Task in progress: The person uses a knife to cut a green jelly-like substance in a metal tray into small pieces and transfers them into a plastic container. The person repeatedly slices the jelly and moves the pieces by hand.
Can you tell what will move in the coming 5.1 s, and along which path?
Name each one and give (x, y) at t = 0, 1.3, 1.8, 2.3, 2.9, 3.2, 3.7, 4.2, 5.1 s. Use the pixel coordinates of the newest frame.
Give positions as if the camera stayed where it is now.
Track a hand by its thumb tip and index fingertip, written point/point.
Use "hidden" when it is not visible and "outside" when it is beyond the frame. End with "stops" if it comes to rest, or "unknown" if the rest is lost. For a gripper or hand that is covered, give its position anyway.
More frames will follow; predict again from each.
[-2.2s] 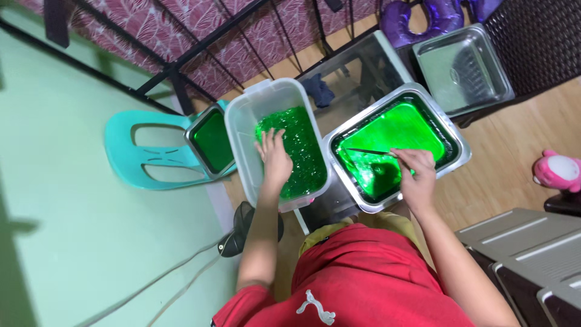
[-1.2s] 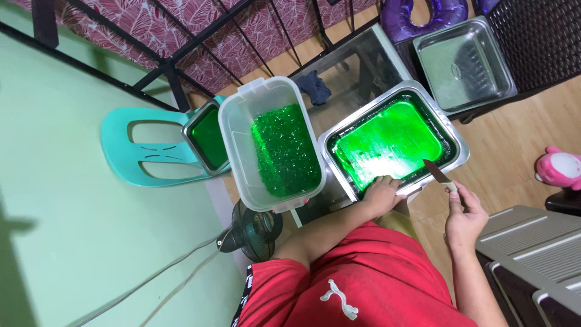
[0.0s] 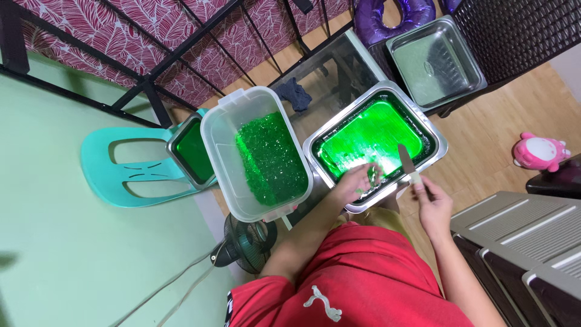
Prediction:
small knife with pale handle: (412, 173) (366, 173) (362, 174) (380, 160) (363, 161) (346, 165) (332, 166) (331, 159) (361, 166)
small green jelly piece: (372, 174) (355, 158) (351, 159) (344, 170) (327, 168) (310, 169) (296, 176) (292, 172) hidden
left hand: (369, 164)/(378, 164) (341, 152)/(353, 141) (335, 152)/(351, 141) (337, 189)/(348, 151) (331, 183)/(331, 151) (302, 191)/(311, 150) (276, 175)/(298, 157) (287, 172)/(294, 157) (273, 156)/(276, 159)
right hand: (417, 184)/(416, 176) (378, 210)/(373, 176) (380, 207)/(372, 176) (417, 170)/(388, 156) (388, 172)/(362, 158) (373, 171)/(345, 160) (361, 170)/(329, 162) (360, 164)/(328, 155) (385, 175)/(366, 162)

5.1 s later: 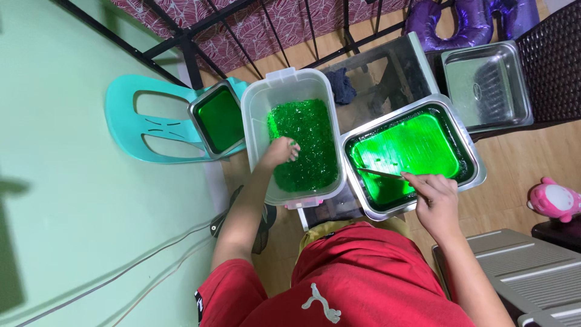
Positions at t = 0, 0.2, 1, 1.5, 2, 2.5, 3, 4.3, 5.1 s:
small knife with pale handle: (396, 176) (399, 177) (428, 176) (425, 186) (428, 183) (442, 185) (407, 179) (439, 178) (404, 174)
long green jelly strip: hidden hidden hidden hidden hidden (407, 144) (410, 147) (430, 145) (430, 145)
left hand: (295, 146)/(298, 149) (294, 150)/(291, 135) (358, 167)/(364, 164) (358, 173)/(356, 170) (390, 185)/(378, 181) (390, 168)/(390, 166) (382, 172)/(381, 160) (392, 150)/(397, 147) (380, 148)/(392, 135)
right hand: (419, 190)/(403, 174) (421, 190)/(407, 174) (444, 193)/(438, 177) (439, 202)/(433, 186) (441, 197)/(438, 183) (450, 199)/(451, 186) (415, 191)/(413, 178) (437, 198)/(444, 184) (403, 209)/(411, 182)

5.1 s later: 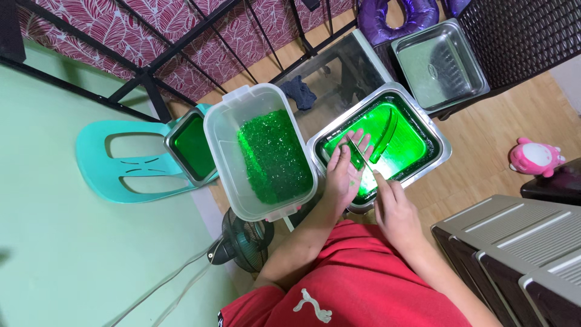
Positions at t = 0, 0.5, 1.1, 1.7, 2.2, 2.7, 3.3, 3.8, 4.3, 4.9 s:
small knife with pale handle: (369, 167) (369, 169) (366, 170) (364, 170) (361, 174) (360, 175) (386, 167) (377, 165) (372, 168) (347, 167)
green jelly chunk: (355, 155) (352, 156) (353, 157) (352, 156) (352, 157) (352, 158) (350, 177) (350, 180) (343, 177) (323, 175)
left hand: (343, 146)/(353, 131) (339, 146)/(351, 133) (340, 146)/(351, 133) (336, 147)/(348, 132) (335, 148)/(348, 133) (333, 148)/(348, 133) (334, 156)/(362, 146) (340, 163)/(364, 149) (329, 160)/(354, 147) (307, 160)/(329, 144)
right hand: (376, 201)/(376, 173) (376, 201)/(376, 175) (372, 202)/(371, 176) (371, 202)/(369, 176) (370, 205)/(368, 178) (368, 207)/(366, 180) (424, 181)/(396, 165) (415, 171)/(387, 160) (407, 174)/(380, 163) (382, 169)/(354, 162)

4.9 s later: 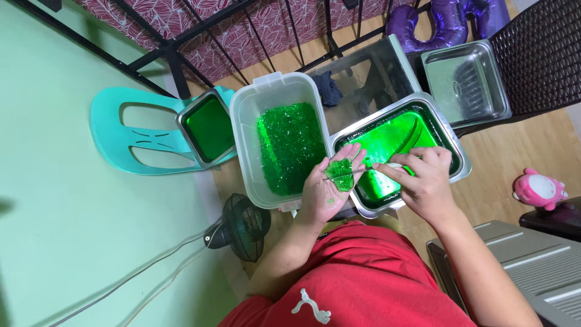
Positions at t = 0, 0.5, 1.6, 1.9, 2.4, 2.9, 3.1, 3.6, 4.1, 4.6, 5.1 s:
small knife with pale handle: (369, 169) (352, 166) (334, 167) (338, 161) (416, 161) (441, 187) (434, 186) (413, 163) (417, 167) (387, 171) (385, 172)
long green jelly strip: (411, 136) (411, 136) (411, 136) (411, 136) (411, 136) (413, 136) (410, 137) (396, 143) (406, 149) stops
green jelly chunk: (340, 174) (323, 171) (301, 167) hidden hidden hidden hidden hidden hidden hidden hidden
left hand: (326, 158)/(351, 144) (308, 156)/(331, 140) (286, 157)/(304, 141) (304, 164)/(306, 150) (355, 164)/(365, 155) (399, 162)/(398, 144) (395, 152)/(398, 141) (386, 158)/(392, 151) (368, 148)/(380, 140) (365, 149)/(374, 137) (360, 150)/(372, 137)
right hand: (402, 176)/(377, 164) (384, 167)/(357, 160) (365, 171)/(337, 165) (369, 165)/(343, 158) (427, 172)/(428, 161) (448, 201)/(451, 192) (444, 199)/(446, 190) (425, 179)/(419, 163) (425, 188)/(430, 179) (393, 206)/(396, 179) (391, 211)/(392, 177)

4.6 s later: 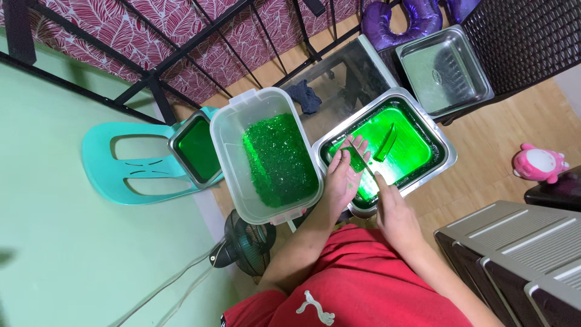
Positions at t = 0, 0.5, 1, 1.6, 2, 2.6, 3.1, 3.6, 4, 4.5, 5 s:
small knife with pale handle: (369, 169) (367, 170) (364, 171) (360, 174) (362, 176) (380, 166) (370, 174) (366, 181) (347, 176) (325, 174) (318, 175)
green jelly chunk: (355, 159) (353, 160) (352, 159) (351, 159) (351, 160) (342, 172) (337, 176) (338, 174) (324, 176) (301, 177) (297, 175)
left hand: (344, 150)/(353, 136) (340, 151)/(351, 137) (337, 151)/(348, 137) (336, 152)/(346, 137) (335, 151)/(346, 137) (335, 153)/(357, 146) (326, 154)/(348, 138) (342, 188)/(350, 138) (308, 167)/(333, 140) (291, 164)/(311, 142) (285, 163)/(302, 139)
right hand: (379, 203)/(378, 176) (379, 208)/(374, 174) (376, 212)/(372, 175) (371, 207)/(366, 174) (372, 209)/(368, 178) (410, 187)/(391, 166) (396, 192)/(378, 171) (387, 205)/(372, 180) (371, 199)/(351, 175) (353, 188)/(326, 171) (344, 186)/(320, 173)

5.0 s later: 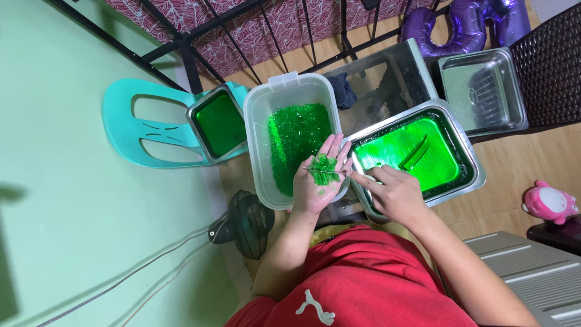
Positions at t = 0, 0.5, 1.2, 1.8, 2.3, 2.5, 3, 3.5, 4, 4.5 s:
small knife with pale handle: (346, 173) (336, 171) (336, 170) (337, 175) (345, 157) (346, 160) (350, 156) (403, 156) (453, 186) (438, 176)
green jelly chunk: (323, 169) (313, 167) (311, 165) (310, 167) (308, 171) (306, 170) (311, 168) hidden hidden hidden
left hand: (313, 155)/(334, 134) (303, 153)/(323, 132) (299, 153)/(318, 131) (297, 154)/(318, 131) (297, 155)/(324, 136) (295, 155)/(322, 136) (314, 155)/(322, 137) (319, 150)/(320, 134) (413, 164)/(414, 143) (405, 150)/(409, 141)
right hand: (370, 189)/(349, 171) (361, 181)/(338, 169) (363, 182)/(339, 170) (366, 182)/(340, 172) (370, 156)/(346, 154) (371, 155)/(350, 155) (374, 154)/(354, 152) (413, 161)/(410, 151) (459, 199)/(461, 192) (445, 186)/(446, 177)

